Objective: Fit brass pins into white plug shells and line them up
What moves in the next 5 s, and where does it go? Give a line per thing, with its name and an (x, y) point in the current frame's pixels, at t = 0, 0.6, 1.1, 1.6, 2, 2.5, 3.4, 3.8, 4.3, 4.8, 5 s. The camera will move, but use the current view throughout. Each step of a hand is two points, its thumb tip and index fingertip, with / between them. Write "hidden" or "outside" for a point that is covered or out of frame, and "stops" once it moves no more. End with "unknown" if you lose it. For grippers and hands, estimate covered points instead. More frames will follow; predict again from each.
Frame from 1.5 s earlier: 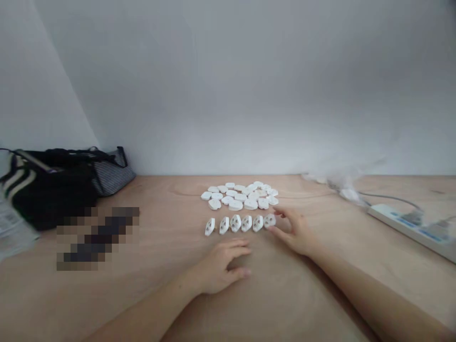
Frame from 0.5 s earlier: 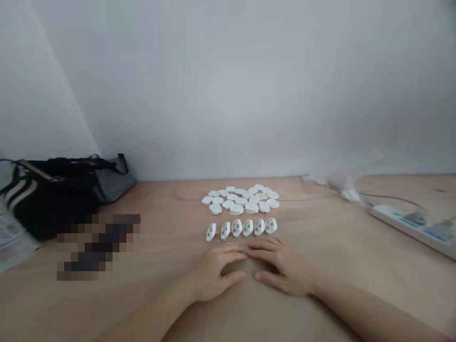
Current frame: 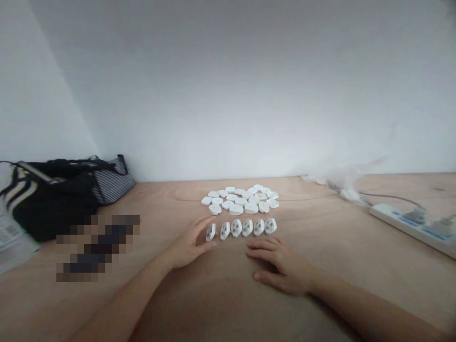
white plug shell: (211, 232) (235, 247) (247, 252) (224, 235) (210, 235) stops
white plug shell: (225, 230) (225, 230) (225, 230) (225, 230) (225, 230) (226, 229) (229, 253) (230, 252) (222, 232) stops
left hand: (215, 241)/(218, 218) (238, 260)/(236, 238) (250, 268)/(248, 244) (230, 247)/(222, 227) (215, 244)/(218, 227) (229, 240)/(233, 220) (232, 269)/(234, 250) (232, 268)/(235, 258) (227, 243)/(222, 225) (226, 238)/(227, 224) (223, 238)/(224, 224)
right hand: (258, 281)/(246, 255) (259, 274)/(251, 253) (260, 276)/(247, 244) (262, 278)/(251, 254) (261, 291)/(250, 273) (257, 295)/(243, 259) (258, 283)/(248, 257) stops

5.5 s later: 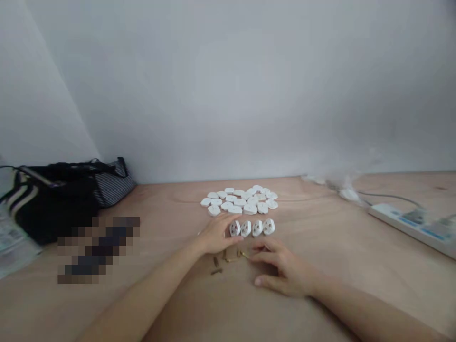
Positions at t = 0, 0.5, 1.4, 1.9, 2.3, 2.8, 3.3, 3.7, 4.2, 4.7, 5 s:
white plug shell: (235, 228) (233, 259) (234, 254) (230, 254) (235, 259) (249, 258) (253, 253) (246, 265) (233, 232) stops
left hand: (243, 239)/(244, 216) (235, 269)/(235, 252) (235, 268)/(239, 254) (233, 265)/(233, 248) (240, 275)/(240, 246) (246, 267)/(242, 258) (242, 268)/(239, 255) (252, 283)/(258, 256) (237, 242)/(241, 218) (250, 246)/(256, 217) (253, 242)/(256, 224)
right hand: (259, 289)/(248, 263) (258, 286)/(247, 259) (258, 286)/(247, 261) (257, 286)/(247, 262) (253, 274)/(247, 248) (248, 265)/(245, 246) (253, 256)/(252, 240) (249, 272)/(248, 247) (258, 267)/(258, 260) (261, 267)/(261, 264) (264, 261)/(265, 260)

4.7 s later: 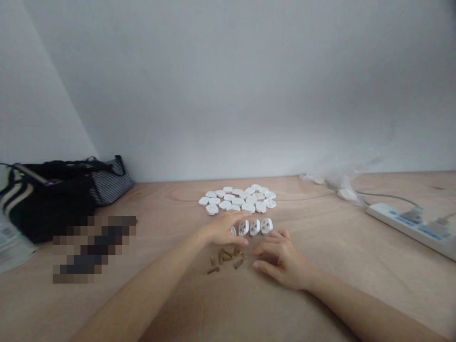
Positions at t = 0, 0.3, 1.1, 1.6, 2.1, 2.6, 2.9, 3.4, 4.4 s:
white plug shell: (244, 227) (244, 229) (255, 263) (248, 253) (244, 231) stops
white plug shell: (255, 227) (255, 227) (255, 227) (255, 227) (255, 227) (255, 227) (255, 227) (252, 245) (255, 249)
left hand: (246, 245)/(253, 216) (250, 241)/(253, 223) (261, 280)/(260, 259) (253, 267)/(249, 242) (250, 245)/(253, 217) (249, 238)/(258, 221) (260, 241)/(271, 221) (258, 254)/(257, 239) (258, 263)/(264, 251)
right hand: (257, 266)/(257, 263) (260, 260)/(262, 259) (263, 242)/(272, 257) (262, 245)/(273, 259) (262, 247)/(267, 258) (251, 268)/(248, 271) (258, 255)/(264, 268) (268, 238)/(270, 245) (271, 234)/(266, 227)

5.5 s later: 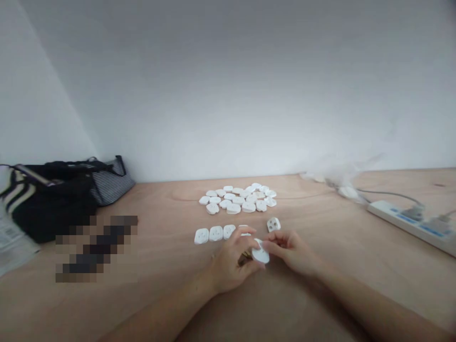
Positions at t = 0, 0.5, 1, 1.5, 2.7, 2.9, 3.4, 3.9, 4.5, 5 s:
white plug shell: (202, 236) (202, 236) (202, 236) (202, 236) (202, 236) (202, 236) (205, 233) (207, 233) (208, 232) (231, 248)
white plug shell: (260, 253) (254, 236) (259, 227) (255, 230) (255, 230) (255, 230) (259, 226) stops
white plug shell: (274, 224) (272, 226) (274, 225) (275, 225) (269, 228) (265, 230) hidden hidden (276, 227) (276, 227)
bunch of brass pins: (235, 261) (235, 261) (235, 261) (235, 261) (235, 261) (235, 261) (244, 259) (240, 258) (236, 258) hidden
left hand: (262, 265)/(259, 251) (258, 248)/(253, 220) (261, 237)/(270, 217) (251, 271)/(259, 256) (221, 248)/(226, 232) (224, 256)/(228, 235) (237, 257)/(238, 233) unknown
right hand: (261, 244)/(261, 250) (276, 224)/(276, 225) (272, 234)/(270, 215) (271, 235)/(270, 221) (270, 235)/(273, 227) (269, 238)/(267, 226) (266, 255)/(258, 228) unknown

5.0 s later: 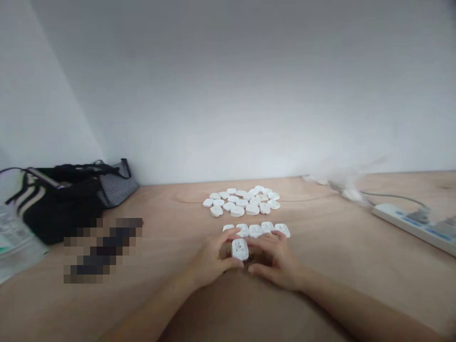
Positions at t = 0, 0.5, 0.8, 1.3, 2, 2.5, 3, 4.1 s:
white plug shell: (240, 249) (249, 256) (252, 253) (252, 254) (252, 256) stops
left hand: (242, 263)/(241, 229) (247, 274)/(243, 249) (232, 268)/(229, 263) (232, 262)/(232, 265) (240, 253)/(245, 253) (244, 255)/(250, 256) (245, 258)/(251, 255) (230, 252)/(233, 252)
right hand: (250, 271)/(243, 243) (250, 275)/(242, 245) (253, 269)/(249, 246) (254, 270)/(249, 247) (254, 274)/(248, 250) stops

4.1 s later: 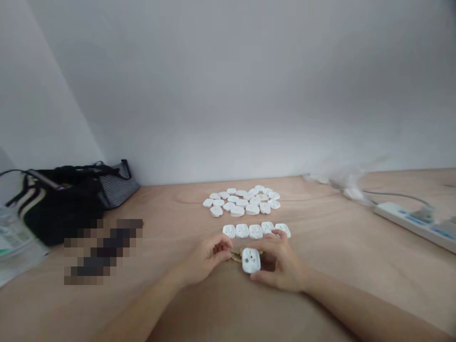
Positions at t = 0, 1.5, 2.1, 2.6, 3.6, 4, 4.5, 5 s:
white plug shell: (251, 260) (252, 261) (248, 256) (247, 253) (250, 254) (249, 258) (213, 233) (217, 232)
left hand: (230, 253)/(233, 253) (257, 283)/(258, 249) (251, 276)/(251, 247) (246, 266)/(252, 245) (252, 270)/(251, 245) (251, 269)/(255, 242) (215, 244)/(218, 224) (227, 242)/(233, 212)
right hand: (253, 280)/(245, 253) (255, 284)/(253, 228) (261, 261)/(260, 263) (264, 248)/(256, 252) (261, 244)/(255, 237) (253, 254)/(248, 248) (260, 249)/(258, 243) (261, 251)/(258, 244)

